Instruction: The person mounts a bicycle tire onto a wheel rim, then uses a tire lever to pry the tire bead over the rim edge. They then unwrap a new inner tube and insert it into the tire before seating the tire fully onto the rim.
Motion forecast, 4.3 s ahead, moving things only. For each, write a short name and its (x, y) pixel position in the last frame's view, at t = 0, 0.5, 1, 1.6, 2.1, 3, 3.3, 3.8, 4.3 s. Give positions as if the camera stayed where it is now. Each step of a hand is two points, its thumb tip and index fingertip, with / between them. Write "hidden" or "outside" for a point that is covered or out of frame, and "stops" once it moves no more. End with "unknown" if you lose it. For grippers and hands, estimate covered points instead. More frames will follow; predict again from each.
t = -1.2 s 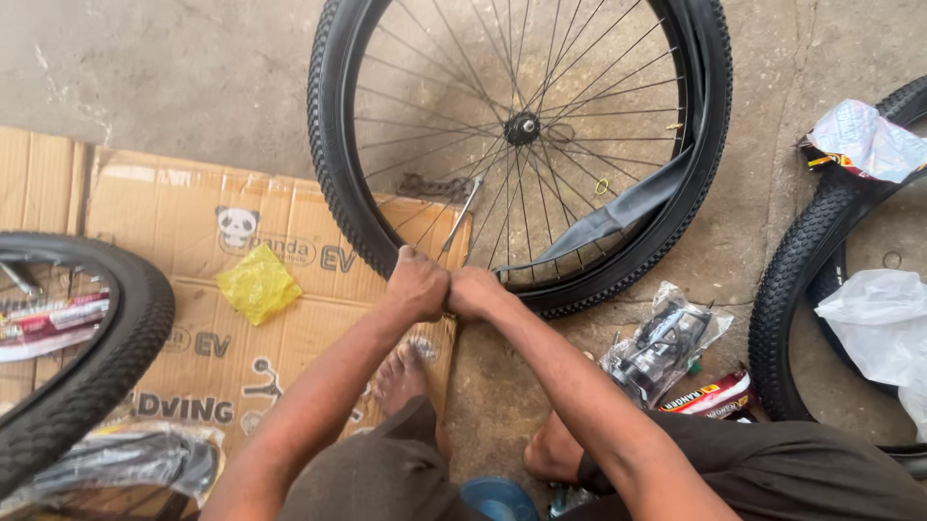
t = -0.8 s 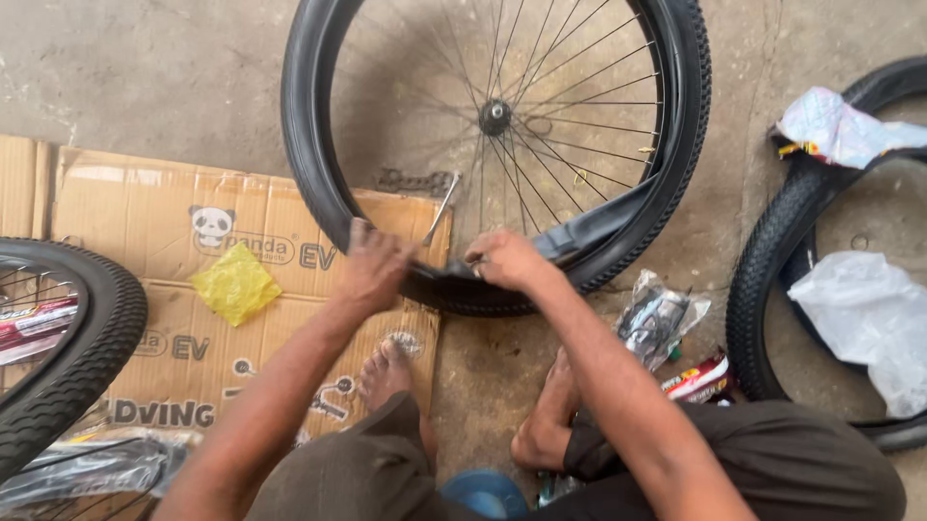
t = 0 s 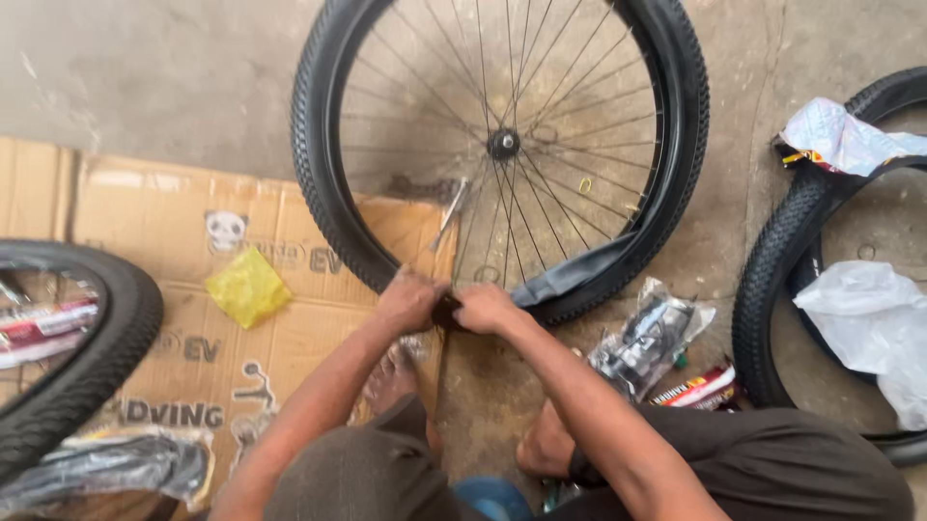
spoked bicycle wheel with black tire: (501, 136) (499, 136) (513, 105) (511, 105) (511, 104) (513, 108) (512, 102) (515, 107) (515, 113)
left hand: (436, 311)/(446, 292) (444, 308)/(472, 276) (439, 273)/(452, 263) (474, 296)/(484, 262) (476, 259)/(456, 241) (398, 210)/(393, 203) (397, 203)/(396, 198) (385, 168)/(326, 145) (366, 149)/(355, 133)
right hand: (451, 316)/(453, 301) (473, 306)/(471, 300) (458, 291)/(460, 279) (483, 295)/(492, 283) (536, 302)/(541, 282) (479, 279)/(482, 269) (482, 283)/(461, 253) (472, 286)/(468, 257) (473, 289)/(470, 266)

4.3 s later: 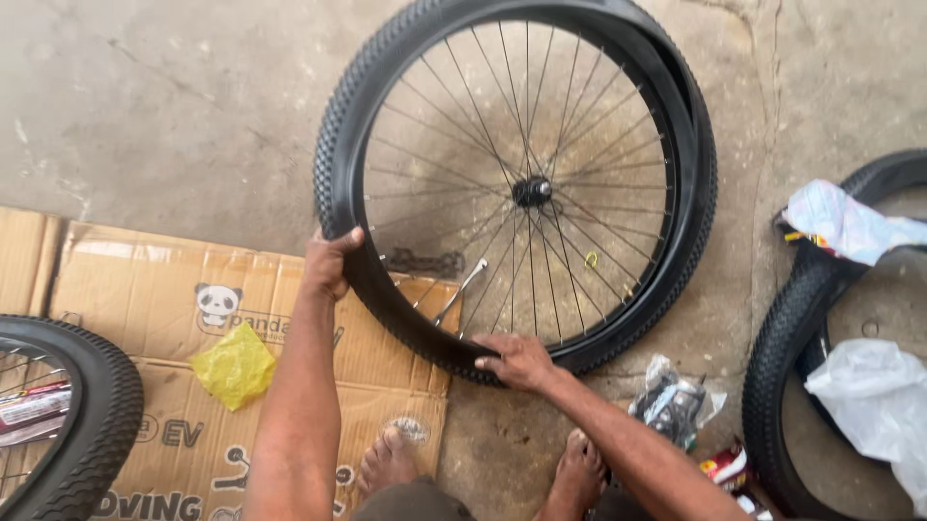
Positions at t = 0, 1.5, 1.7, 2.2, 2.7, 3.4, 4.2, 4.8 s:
dark gray rubber inner tube: hidden hidden hidden hidden hidden hidden (585, 327) (565, 341)
left hand: (369, 224)/(358, 206) (421, 295)/(389, 288) (415, 289)/(385, 281) (399, 268)/(385, 257) (391, 268)/(381, 253) (420, 303)/(391, 296) (386, 254)/(381, 242) (395, 261)/(320, 245)
right hand: (475, 363)/(471, 336) (465, 334)/(457, 322) (461, 344)/(447, 330) (420, 319)/(415, 301) (407, 313)/(408, 315) (468, 362)/(453, 339) (411, 328)/(423, 319) (456, 321)/(450, 293)

